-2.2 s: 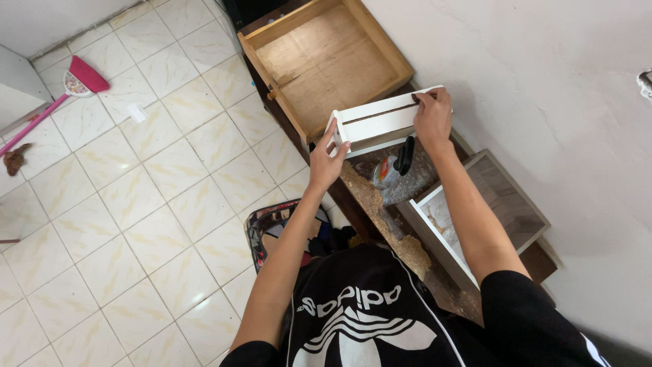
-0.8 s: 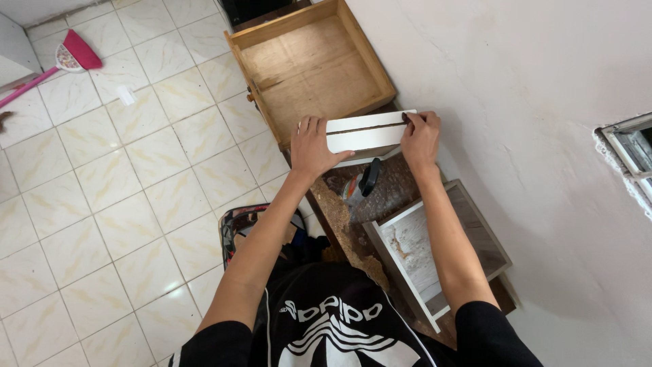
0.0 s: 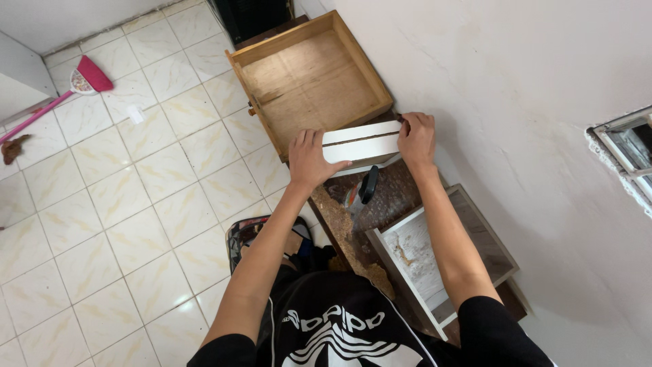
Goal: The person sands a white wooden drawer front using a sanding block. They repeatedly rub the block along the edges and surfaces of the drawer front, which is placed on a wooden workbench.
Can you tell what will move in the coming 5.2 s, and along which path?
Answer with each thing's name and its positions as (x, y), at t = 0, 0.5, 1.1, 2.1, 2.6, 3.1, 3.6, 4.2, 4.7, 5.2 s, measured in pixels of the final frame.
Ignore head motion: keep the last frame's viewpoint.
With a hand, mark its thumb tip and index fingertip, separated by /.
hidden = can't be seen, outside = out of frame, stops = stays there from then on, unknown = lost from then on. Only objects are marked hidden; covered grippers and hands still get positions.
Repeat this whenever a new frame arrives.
small dark maroon sanding pad: (404, 122) (415, 137) (413, 144) (399, 127) (371, 145) (347, 141) (368, 130) (370, 136) (324, 148) (319, 134)
left hand: (351, 165)/(322, 132) (350, 166)/(321, 133) (351, 169)/(321, 136) (348, 169)/(320, 135) (346, 169)/(318, 136) (345, 168)/(320, 136) (297, 138)/(300, 129) (302, 136)/(299, 139) (304, 149)/(298, 140) (305, 149)/(300, 141)
right hand: (406, 123)/(403, 116) (421, 149)/(416, 138) (407, 152)/(403, 141) (405, 138)/(399, 127) (382, 161)/(372, 148) (359, 154)/(348, 143) (372, 143)/(364, 131) (378, 147)/(370, 135) (333, 160)/(319, 151) (327, 146)/(315, 134)

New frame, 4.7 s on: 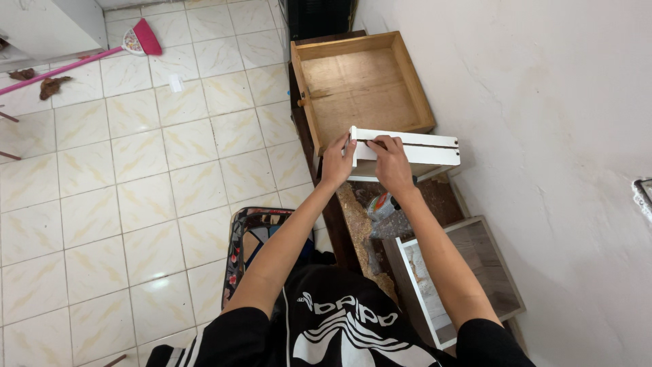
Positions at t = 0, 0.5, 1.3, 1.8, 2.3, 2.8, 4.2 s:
small dark maroon sanding pad: (375, 143) (373, 129) (368, 133) (409, 165) (446, 173) (445, 181) (444, 171)
spray bottle with black trigger head: (384, 205) (384, 205) (384, 205) (384, 205) (395, 193) (403, 193) (411, 183)
left hand: (354, 140)/(348, 131) (354, 140)/(349, 133) (353, 140)/(350, 132) (359, 142)/(351, 129) (396, 206)/(396, 185) (422, 208)/(418, 173) (435, 187)/(427, 175)
right hand: (380, 156)/(370, 144) (377, 142)/(369, 127) (372, 147)/(364, 134) (411, 173)/(408, 161) (454, 177)/(452, 162) (453, 181)/(451, 169) (450, 175)/(450, 165)

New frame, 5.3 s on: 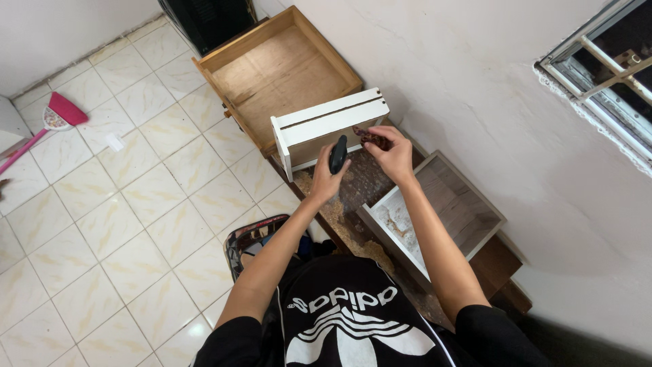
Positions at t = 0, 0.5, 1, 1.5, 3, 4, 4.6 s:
small dark maroon sanding pad: (373, 139) (355, 130) (352, 118) (357, 103) (325, 111) (307, 138) (297, 136)
spray bottle with black trigger head: (336, 162) (335, 166) (336, 169) (325, 178) stops
left hand: (353, 160)/(338, 142) (348, 166)/(333, 149) (347, 178)/(324, 158) (293, 124)/(272, 116) (283, 129)/(279, 119) (289, 135)/(284, 130) (291, 133)/(284, 129)
right hand: (367, 143)/(370, 129) (362, 140)/(358, 132) (361, 127)/(357, 119) (361, 108)/(358, 101) (331, 116)/(324, 108) (317, 148)/(303, 141) (304, 146)/(294, 138)

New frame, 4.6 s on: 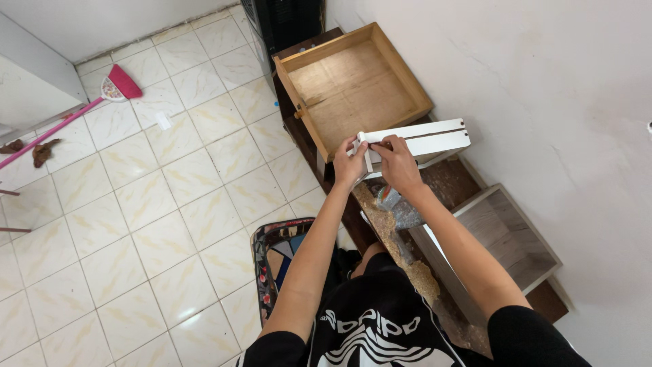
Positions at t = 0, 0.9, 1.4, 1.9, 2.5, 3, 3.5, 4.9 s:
small dark maroon sanding pad: (379, 146) (407, 141) (383, 139) (431, 128) (418, 134) (375, 141) (421, 129) (408, 138)
left hand: (365, 142)/(356, 136) (363, 140)/(353, 133) (363, 142)/(353, 133) (364, 146)/(352, 132) (364, 146)/(352, 133) (361, 146)/(350, 132) (360, 148)/(348, 131) (369, 155)/(356, 136)
right hand: (384, 157)/(375, 148) (413, 150)/(405, 143) (388, 150)/(379, 141) (433, 135)/(429, 125) (421, 146)/(414, 135) (381, 152)/(371, 143) (422, 136)/(418, 128) (411, 148)/(404, 139)

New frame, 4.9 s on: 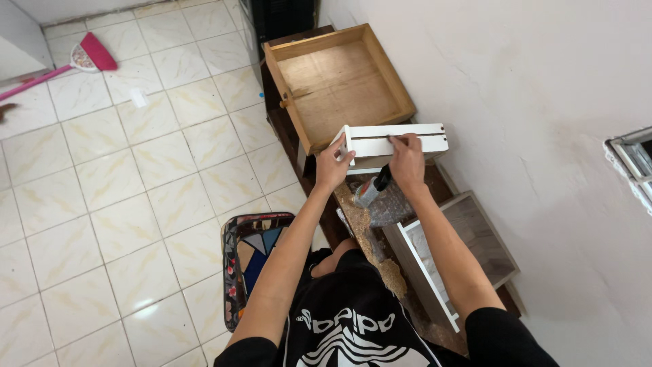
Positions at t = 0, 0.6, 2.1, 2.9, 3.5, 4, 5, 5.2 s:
small dark maroon sanding pad: (393, 139) (376, 149) (412, 134) (420, 121) (438, 119) (435, 128) (424, 139) (430, 148)
left hand: (355, 153)/(344, 133) (355, 152)/(346, 133) (364, 152)/(356, 117) (380, 155)/(360, 123) stops
right hand: (396, 149)/(390, 140) (381, 156)/(372, 148) (412, 145)/(406, 135) (421, 129)/(416, 120) (438, 128)/(435, 119) (435, 133)/(432, 126) (424, 144)/(420, 138) (431, 155)/(425, 147)

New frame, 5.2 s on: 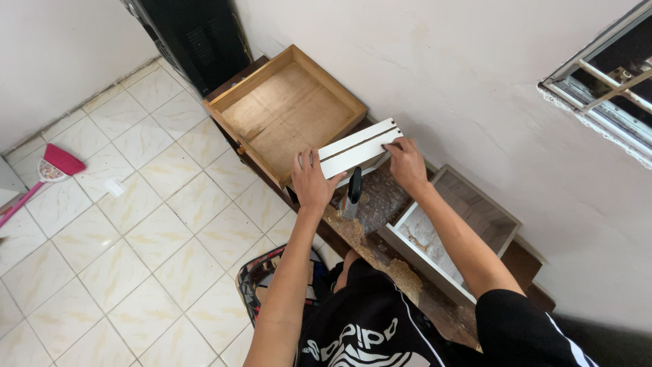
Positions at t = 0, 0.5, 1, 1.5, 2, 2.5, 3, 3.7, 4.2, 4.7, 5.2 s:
small dark maroon sanding pad: (389, 146) (361, 132) (393, 127) (368, 152) (352, 141) (380, 128) (362, 154) (334, 156) (377, 131) (358, 151) (326, 156)
left hand: (345, 174)/(314, 152) (344, 174)/(315, 149) (345, 174)/(314, 150) (344, 173)/(315, 150) (342, 174)/(314, 149) (344, 174)/(315, 150) (343, 174)/(316, 147) (319, 161)/(300, 147) (320, 164)/(303, 155) (320, 165)/(309, 157) (319, 164)/(309, 157)
right hand: (393, 152)/(384, 146) (365, 140)/(359, 134) (395, 131)/(391, 126) (374, 161)/(366, 155) (358, 147)/(351, 141) (381, 134)/(377, 128) (367, 160)/(359, 156) (340, 163)/(334, 159) (379, 135)/(375, 130) (364, 158)/(356, 153) (336, 164)/(326, 158)

